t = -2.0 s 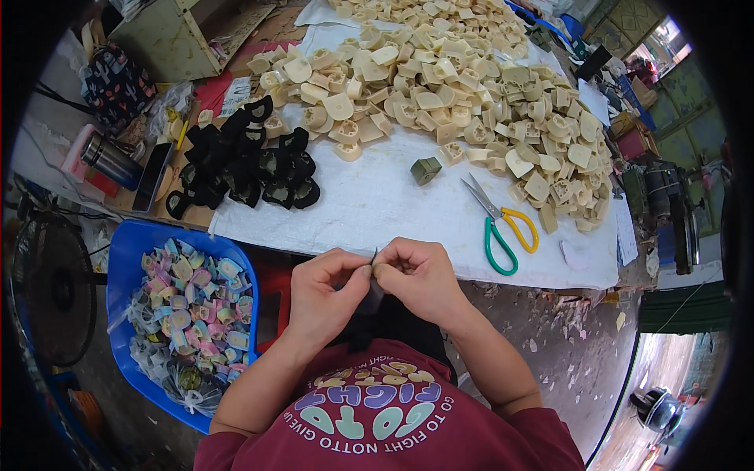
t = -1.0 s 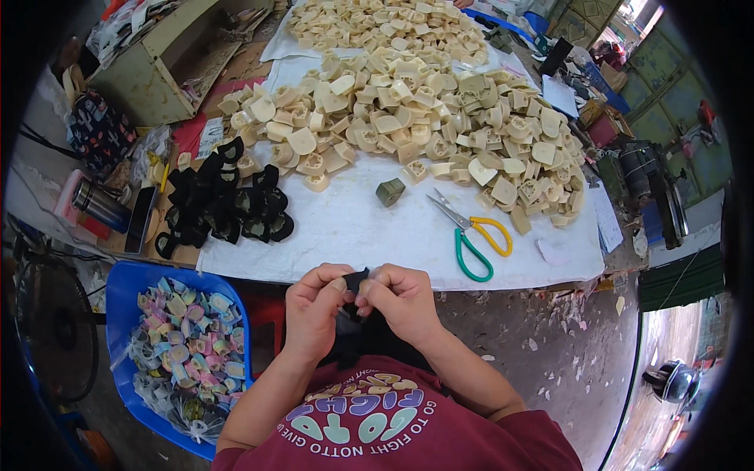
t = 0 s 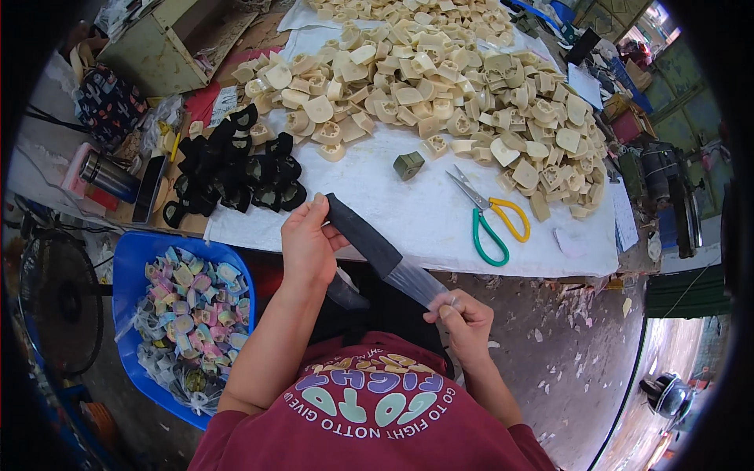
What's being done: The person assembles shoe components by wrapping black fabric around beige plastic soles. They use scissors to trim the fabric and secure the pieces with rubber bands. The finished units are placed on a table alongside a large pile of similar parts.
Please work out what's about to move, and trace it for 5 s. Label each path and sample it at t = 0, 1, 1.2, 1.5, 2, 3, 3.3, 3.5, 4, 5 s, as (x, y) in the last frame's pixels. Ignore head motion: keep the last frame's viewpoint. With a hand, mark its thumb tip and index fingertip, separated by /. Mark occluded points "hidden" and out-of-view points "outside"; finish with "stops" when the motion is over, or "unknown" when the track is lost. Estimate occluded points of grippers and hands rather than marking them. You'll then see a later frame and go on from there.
black fabric strip: (363, 235) (367, 199) (371, 223) (416, 289) (428, 245) (366, 250) (370, 249) (373, 250) (385, 242) (406, 238)
olive green plastic heel block: (409, 166) (409, 166) (409, 166) (409, 166) (409, 166) (351, 226) stops
clear backing film: (417, 285) (472, 298) (451, 295) hidden hidden hidden hidden hidden hidden hidden
left hand: (320, 195)/(331, 205) (342, 184)/(354, 192) (354, 204)/(371, 208) (411, 287)/(419, 287) (403, 168)/(403, 159) (317, 210)/(355, 193) (322, 220)/(352, 192) (323, 218)/(351, 190) (371, 243)/(357, 187) (372, 244)/(326, 178)
right hand: (445, 309)/(446, 322) (467, 324)/(459, 319) (459, 319)/(451, 306) (450, 286)/(435, 270) (430, 253)/(423, 245) (384, 241)/(381, 196) (388, 240)/(387, 199) (388, 244)/(389, 200) (387, 243)/(390, 201) (384, 254)/(367, 225)

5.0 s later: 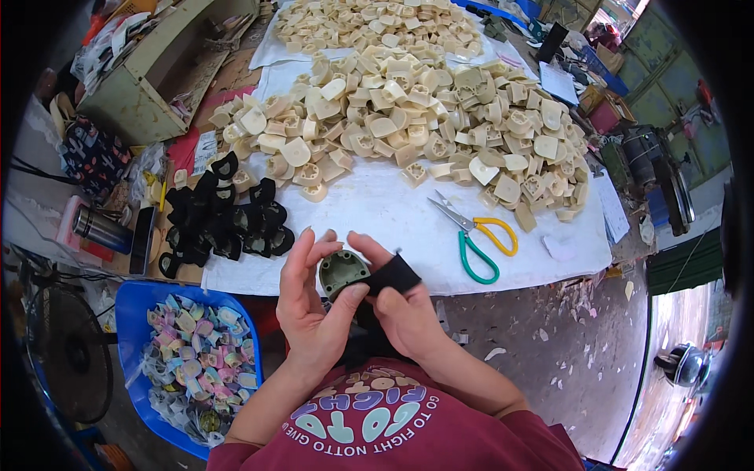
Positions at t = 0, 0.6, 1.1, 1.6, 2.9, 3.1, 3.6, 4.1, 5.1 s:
black fabric strip: (391, 278) (411, 274) (413, 260) (410, 253) (389, 286) (377, 290) (375, 305) (374, 294) (400, 310)
olive green plastic heel block: (343, 273) (353, 281) (370, 286) (367, 288) (360, 293) (358, 299) (364, 296) (372, 301) hidden
green and yellow scissors: (469, 227) (469, 227) (469, 227) (469, 227) (469, 227) (469, 227) (469, 227) (469, 227) (454, 362)
left hand: (361, 287)/(308, 231) (370, 303)/(325, 238) (381, 313)/(349, 246) (380, 317)/(355, 248) (382, 317)/(369, 263) (382, 320)/(371, 267) (373, 313)/(380, 294) (371, 297)/(383, 290) (419, 346)/(421, 350)
right hand: (372, 296)/(354, 268) (396, 277)/(390, 262) (399, 273)/(390, 265) (394, 268)/(389, 257) (382, 300)/(384, 292) (378, 308)/(380, 298) (411, 308)/(419, 284) (488, 255)/(487, 223) (455, 396)/(461, 364)

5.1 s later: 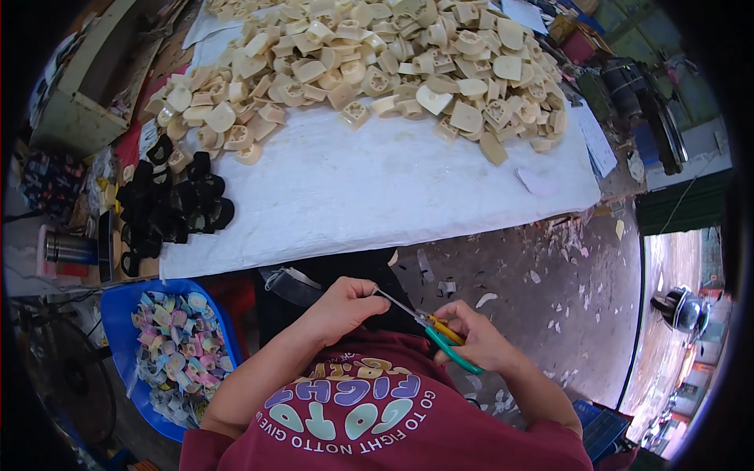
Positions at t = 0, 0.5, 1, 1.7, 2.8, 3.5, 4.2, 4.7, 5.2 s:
black fabric strip: (351, 268) (367, 274) (306, 255) (292, 249) (295, 270) (280, 256) (281, 256) (277, 262) (266, 263)
olive green plastic heel block: hidden hidden (311, 271) (293, 254) (299, 271) (283, 245) (283, 253) (281, 259) (267, 261)
green and yellow scissors: (426, 321) (459, 292) (391, 167) stops
left hand: (385, 306)/(387, 310) (376, 308)/(384, 279) (326, 291)/(307, 231) (316, 276)/(289, 224) (284, 274)/(288, 234) (303, 256)/(269, 204) (317, 285)/(271, 205) (305, 293)/(261, 214) (258, 294)/(242, 213)
right hand: (433, 359)/(437, 321) (453, 323)/(474, 284) (335, 296)/(335, 264) (302, 267)/(309, 231) (307, 261)/(297, 230) (296, 214)/(277, 210) (278, 239)/(275, 231) (291, 226)/(270, 225) (272, 245)/(251, 238)

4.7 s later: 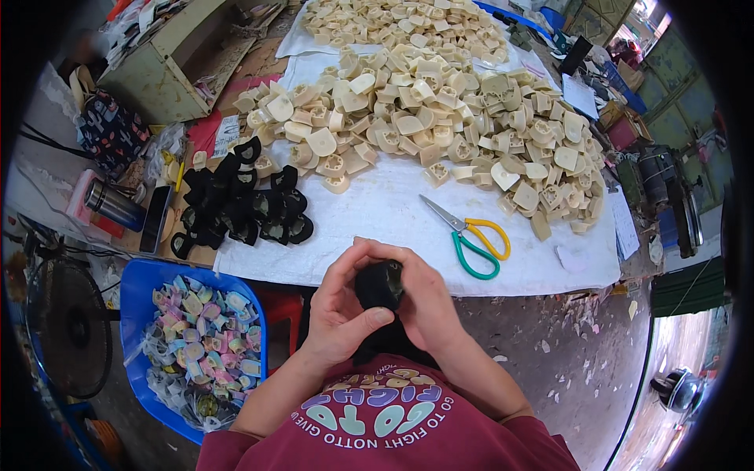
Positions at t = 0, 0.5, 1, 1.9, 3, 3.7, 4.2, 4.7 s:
black fabric strip: (377, 287) (357, 285) (365, 284) (378, 296) (356, 267) (206, 171) stops
olive green plastic heel block: (382, 285) (359, 284) (364, 286) (377, 283) (356, 265) (206, 171) stops
left hand: (391, 317)/(366, 243) (354, 310)/(340, 236) (355, 304)/(348, 244) (335, 287)/(356, 228) (336, 242)/(348, 220) (212, 185)/(197, 168) (305, 322)/(299, 310) (337, 313)/(331, 295)
right hand: (397, 260)/(372, 254) (376, 272)/(352, 260) (356, 297)/(352, 284) (358, 323)/(354, 256) (362, 263)/(345, 241) (352, 317)/(360, 292) (347, 348)/(339, 330) (387, 309)/(390, 305)

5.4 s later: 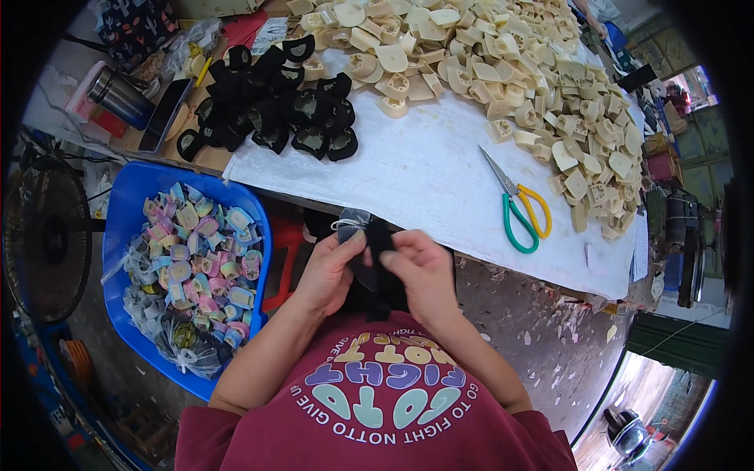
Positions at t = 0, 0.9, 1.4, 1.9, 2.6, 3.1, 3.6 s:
bundle of black fabric strips: (356, 244) (315, 241) (278, 252) (337, 265) (363, 248) (387, 254) (398, 272)
thin rubber band: (349, 224) (299, 207) hidden hidden (364, 250) (384, 260) hidden
left hand: (362, 235)/(372, 234) (316, 221)/(327, 208) (273, 236)/(289, 232) (332, 244)/(352, 245) (357, 266)/(361, 242) (376, 278)/(380, 248) (387, 287)/(390, 286)
right hand: (391, 251)/(390, 241) (388, 268)/(382, 247) (353, 301)/(360, 284) (361, 279)/(351, 272) (386, 257)/(391, 244) (390, 269)/(397, 263) (424, 245)/(431, 250)

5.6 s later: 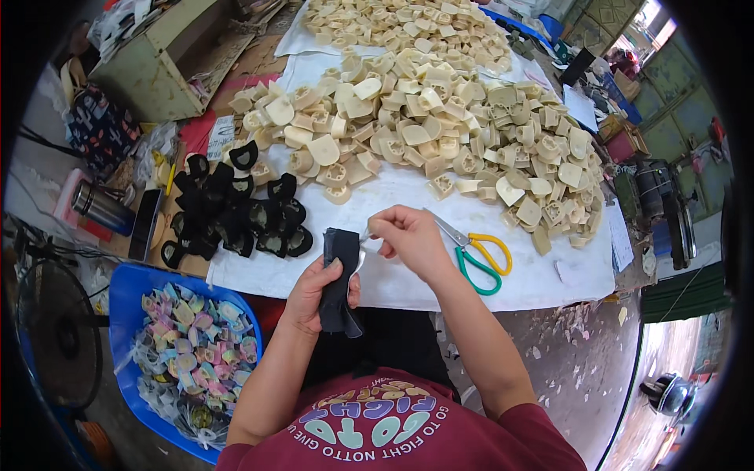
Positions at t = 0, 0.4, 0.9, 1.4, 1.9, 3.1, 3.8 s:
bundle of black fabric strips: (341, 280) (337, 282) (326, 290) (334, 288) (332, 278) (335, 278) (338, 289)
thin rubber band: (363, 240) (357, 246) (349, 255) (366, 245) (369, 255) (380, 240) (407, 218)
left hand: (337, 260)/(350, 256) (332, 265)/(348, 257) (317, 271)/(342, 250) (326, 273)/(347, 255) (334, 266)/(348, 253) (336, 266)/(345, 257) (341, 288)/(349, 250)
right hand: (370, 225)/(372, 224) (362, 248)/(362, 239) (373, 258)/(368, 246) (378, 234)/(374, 225) (381, 245)/(370, 230) (426, 217)/(422, 216) (356, 272)/(352, 264)

